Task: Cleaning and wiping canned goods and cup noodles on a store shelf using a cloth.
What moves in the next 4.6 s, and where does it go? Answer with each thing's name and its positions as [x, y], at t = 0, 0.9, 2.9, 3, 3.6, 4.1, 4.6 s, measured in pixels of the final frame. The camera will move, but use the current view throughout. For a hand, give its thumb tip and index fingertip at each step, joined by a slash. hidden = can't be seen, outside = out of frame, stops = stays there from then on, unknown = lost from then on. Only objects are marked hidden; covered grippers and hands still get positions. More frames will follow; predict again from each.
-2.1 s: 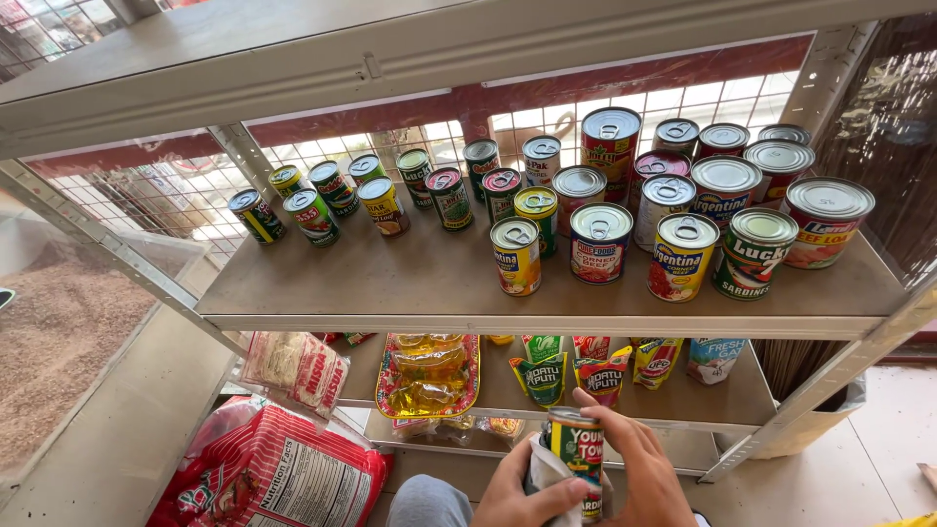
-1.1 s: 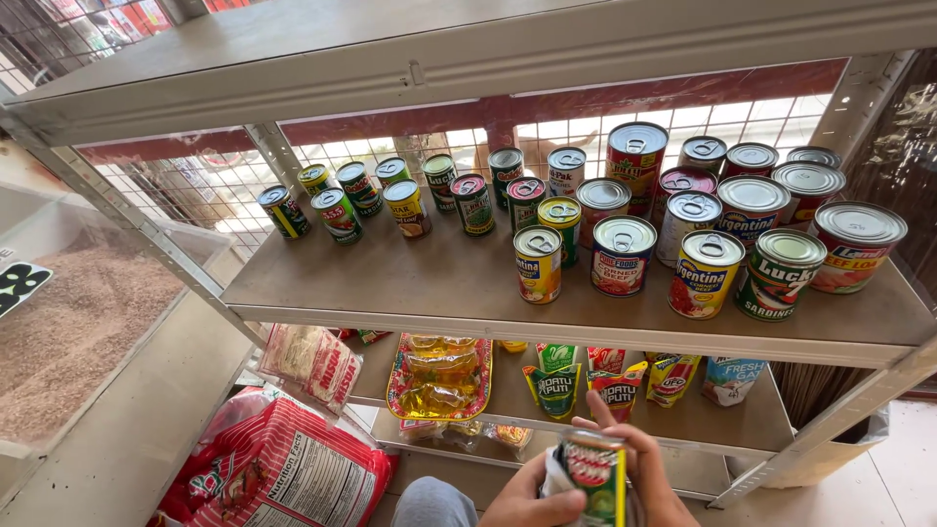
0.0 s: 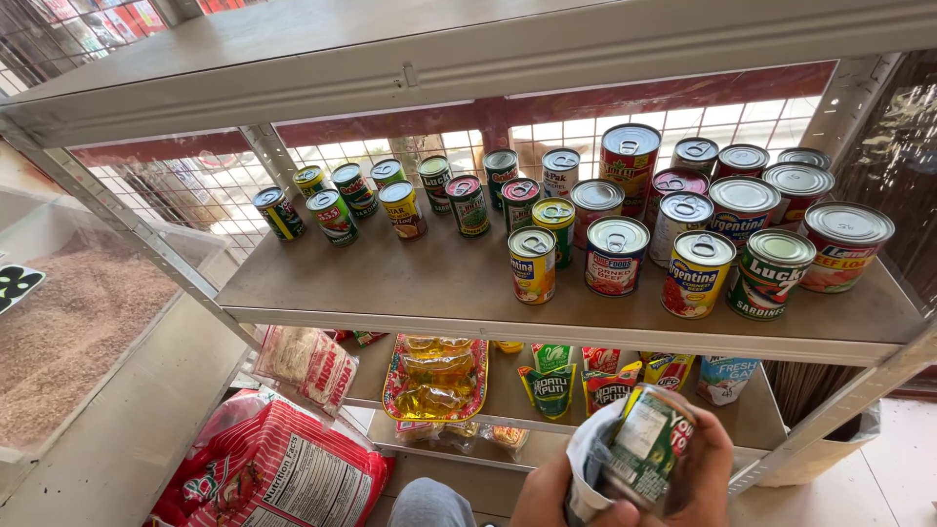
green Young's Town sardine can: [646, 446] [602, 466] [670, 466] [640, 480] [611, 459] [613, 467] [596, 468]
grey and white cloth: [589, 461] [555, 454] hidden [562, 438] [568, 443] [565, 437] [553, 451]
left hand: [633, 516]/[616, 430] [561, 449]/[567, 438] unknown
right hand: [627, 497]/[685, 411] [598, 516]/[629, 418] [724, 445]/[691, 407] [692, 438]/[657, 396] [597, 477]/[632, 417] [587, 485]/[644, 430] [602, 468]/[615, 418]

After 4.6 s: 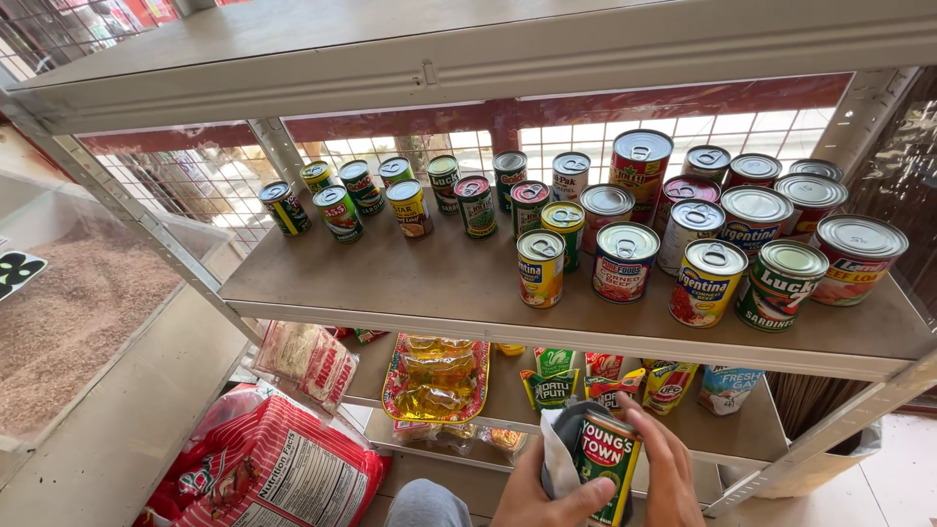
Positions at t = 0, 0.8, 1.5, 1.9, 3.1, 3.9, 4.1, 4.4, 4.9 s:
green Young's Town sardine can: [605, 468] [624, 466] [613, 466] [640, 466] [608, 461] [577, 478] [602, 461] [577, 475] [578, 484]
grey and white cloth: [562, 451] [568, 455] [560, 456] [575, 465] [561, 449] [547, 432] [555, 446] [539, 447] [544, 432]
left hand: [598, 488]/[588, 429] [583, 479]/[602, 450] [592, 491]/[590, 435] [587, 493]/[604, 461] [572, 457]/[591, 451] [538, 432]/[563, 435] [571, 461]/[585, 440] [568, 472]/[575, 446] [536, 438]/[564, 437]
right hand: [611, 469]/[625, 419] [609, 480]/[645, 412] [630, 477]/[638, 412] [644, 460]/[645, 418] [579, 502]/[639, 420] [582, 478]/[609, 429] [599, 468]/[626, 412] [601, 474]/[603, 422] [614, 454]/[608, 422]

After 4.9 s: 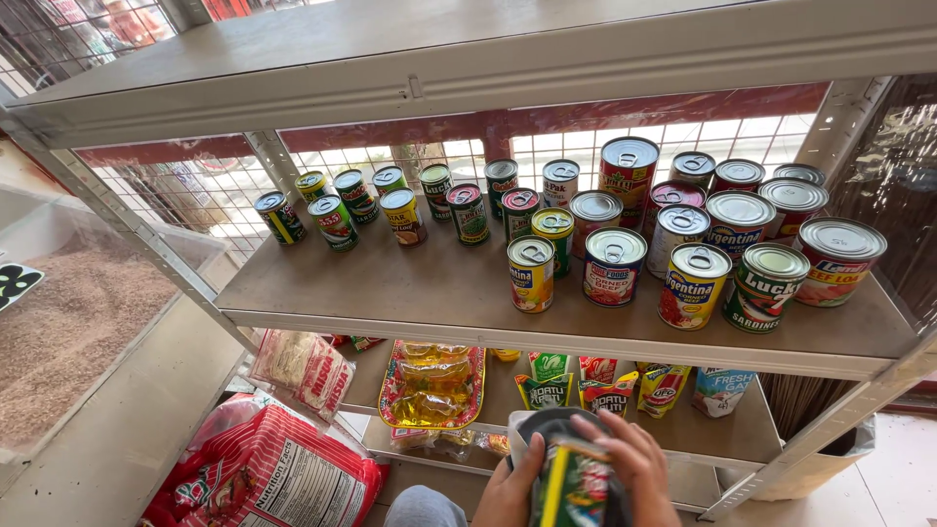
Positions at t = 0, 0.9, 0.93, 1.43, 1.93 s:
green Young's Town sardine can: [572, 486] [574, 478] [570, 479] [594, 475] [603, 481]
grey and white cloth: [539, 435] [538, 428] [536, 421] [552, 431] [560, 467]
left hand: [530, 441]/[558, 439] [539, 441]/[556, 425] [534, 435]/[550, 425] [555, 471]/[557, 434] [602, 492]/[594, 458]
right hand: [608, 455]/[602, 424] [565, 526]/[596, 417] outside/[592, 416] [580, 518]/[622, 419] outside/[617, 426]

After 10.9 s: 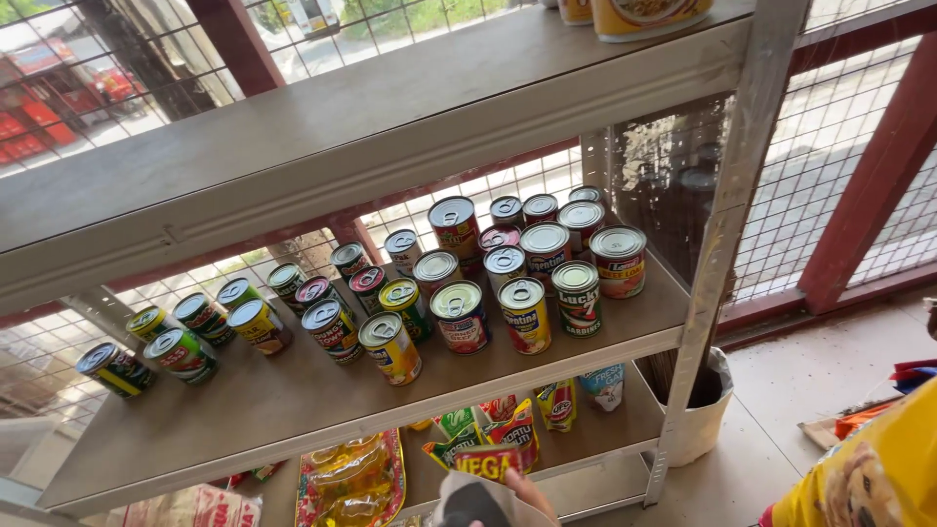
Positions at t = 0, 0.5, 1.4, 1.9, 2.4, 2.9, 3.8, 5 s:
grey and white cloth: hidden [501, 490] [420, 523] [476, 496] outside [404, 526] [434, 525] [422, 520]
red Mega sardine can: hidden hidden [503, 519] outside [504, 516] [470, 516] [506, 508] [492, 521]

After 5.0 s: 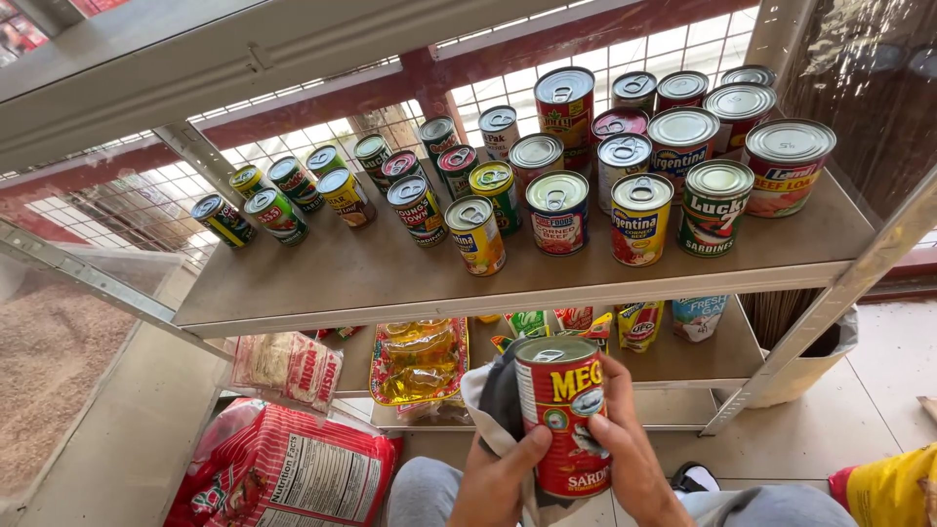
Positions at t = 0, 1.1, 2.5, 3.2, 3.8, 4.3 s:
grey and white cloth: [495, 403] [539, 428] [523, 386] [550, 393] [485, 421] [459, 379]
red Mega sardine can: [565, 417] [591, 404] [563, 479] [555, 451] [547, 426] [556, 411]
left hand: [543, 436]/[531, 382] [538, 480]/[536, 406] [549, 456]/[537, 381] [569, 452]/[556, 390] [532, 466]/[522, 402] [484, 417]/[478, 387]
right hand: [594, 421]/[587, 355] [607, 422]/[577, 371] [559, 464]/[549, 422] [598, 427]/[573, 387] [575, 434]/[564, 374] [578, 435]/[551, 382]

